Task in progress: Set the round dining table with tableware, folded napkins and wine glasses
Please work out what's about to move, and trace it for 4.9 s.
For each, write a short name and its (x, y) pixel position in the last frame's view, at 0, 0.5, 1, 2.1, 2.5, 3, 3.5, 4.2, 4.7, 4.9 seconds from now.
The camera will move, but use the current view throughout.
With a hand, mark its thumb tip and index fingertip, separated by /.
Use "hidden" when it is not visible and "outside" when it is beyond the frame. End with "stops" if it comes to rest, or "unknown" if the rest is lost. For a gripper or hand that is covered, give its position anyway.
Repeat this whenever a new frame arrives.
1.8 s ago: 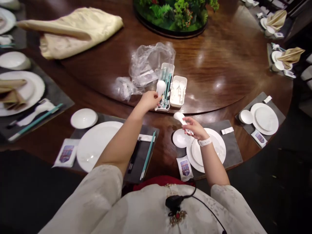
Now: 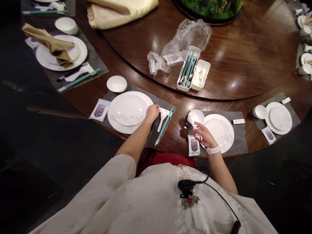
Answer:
white ceramic spoon: hidden hidden (187, 120) (245, 133) (235, 125) (238, 127) stops
white ceramic spoon: hidden hidden (187, 120) (234, 148) (232, 150) (246, 137) (294, 117) (279, 104) (288, 104) (288, 104)
left hand: (158, 107)/(160, 106) (159, 142)/(157, 139) (157, 143)/(157, 140) (237, 147)/(225, 139) (236, 149)/(222, 141) (252, 138)/(240, 132) (285, 132)/(272, 126) (282, 136)/(267, 135) (246, 129)/(237, 127) (208, 110)/(204, 108)

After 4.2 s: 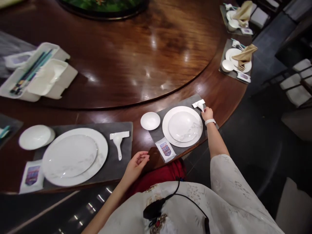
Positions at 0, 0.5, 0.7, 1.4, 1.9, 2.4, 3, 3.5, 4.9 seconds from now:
pair of black chopsticks: hidden hidden hidden hidden hidden (10, 67) (12, 119) (61, 137) (67, 149)
left hand: (151, 157)/(148, 154) (60, 156)/(62, 151) (12, 128)/(15, 125) (36, 87)/(40, 76) (43, 81)/(51, 81) (6, 83)/(18, 81) (17, 88)/(27, 85) (25, 77)/(29, 75) (26, 86)/(26, 83)
right hand: (203, 113)/(203, 111) (161, 96)/(165, 95) (105, 115)/(115, 112) (69, 144)/(89, 143) (54, 141)/(79, 141) (21, 135)/(48, 134) outside/(22, 118) (55, 129)/(68, 136) (59, 141)/(73, 146)

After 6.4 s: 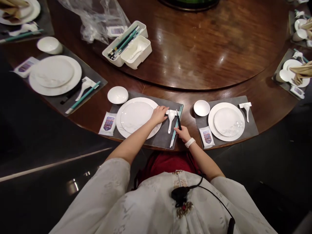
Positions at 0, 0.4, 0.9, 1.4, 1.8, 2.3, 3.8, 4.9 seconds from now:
pair of black chopsticks: (179, 122) (177, 122) (177, 122) (178, 123) (179, 123) (177, 128) (165, 125) (165, 125)
left hand: (166, 117)/(168, 108) (167, 114)/(170, 110) (166, 115)/(168, 110) (170, 142)/(172, 137) (172, 142)/(172, 136) (173, 141)/(173, 137) (163, 139)/(161, 131) (163, 138)/(162, 134)

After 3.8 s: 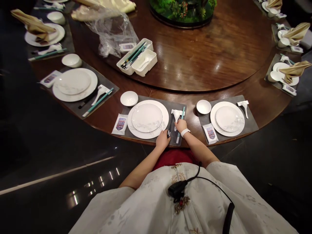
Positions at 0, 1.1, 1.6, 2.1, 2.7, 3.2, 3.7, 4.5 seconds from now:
pair of teal chopsticks: hidden hidden hidden hidden hidden (136, 54) (137, 53) (152, 65)
left hand: (169, 137)/(167, 130) (169, 137)/(168, 134) (165, 128)/(164, 125) (121, 68)/(123, 67) (130, 67)/(128, 68) (127, 68)/(128, 68) (130, 69)/(127, 67) (136, 80)/(140, 82)
right hand: (175, 123)/(177, 124) (177, 123)/(177, 126) (177, 125)/(177, 128) (163, 121)/(166, 127) (153, 113)/(157, 121) (155, 116)/(159, 124) (152, 115)/(157, 123) (140, 67)/(143, 78)

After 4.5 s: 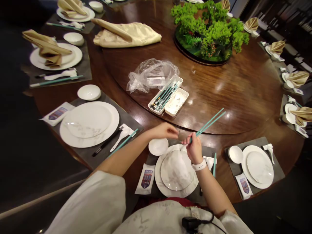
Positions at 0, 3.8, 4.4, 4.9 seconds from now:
pair of teal chopsticks: (205, 127) (270, 155) stops
pair of black chopsticks: hidden hidden (280, 207) (287, 193)
right hand: (194, 130)/(189, 136) (280, 169)/(278, 168) (279, 208)/(275, 206) (292, 203)/(285, 198)

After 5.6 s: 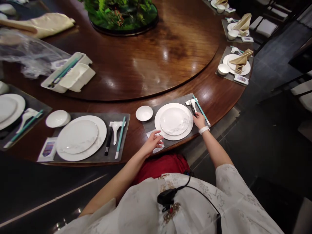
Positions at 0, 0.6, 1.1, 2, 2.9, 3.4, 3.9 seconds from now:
small crumpled clear plastic bag: (33, 69) (33, 69) (33, 69) (33, 69) (33, 69) (34, 66) (4, 85)
left hand: (165, 136)/(161, 132) (164, 140)/(162, 140) (166, 144)/(164, 143) (102, 150)/(109, 148) outside/(4, 93) (35, 68)/(39, 68) outside/(5, 92)
right hand: (192, 116)/(193, 113) (196, 120)/(196, 119) (197, 124)/(197, 123) (181, 112)/(185, 108) (63, 110)/(79, 105) (19, 137)/(48, 136) outside

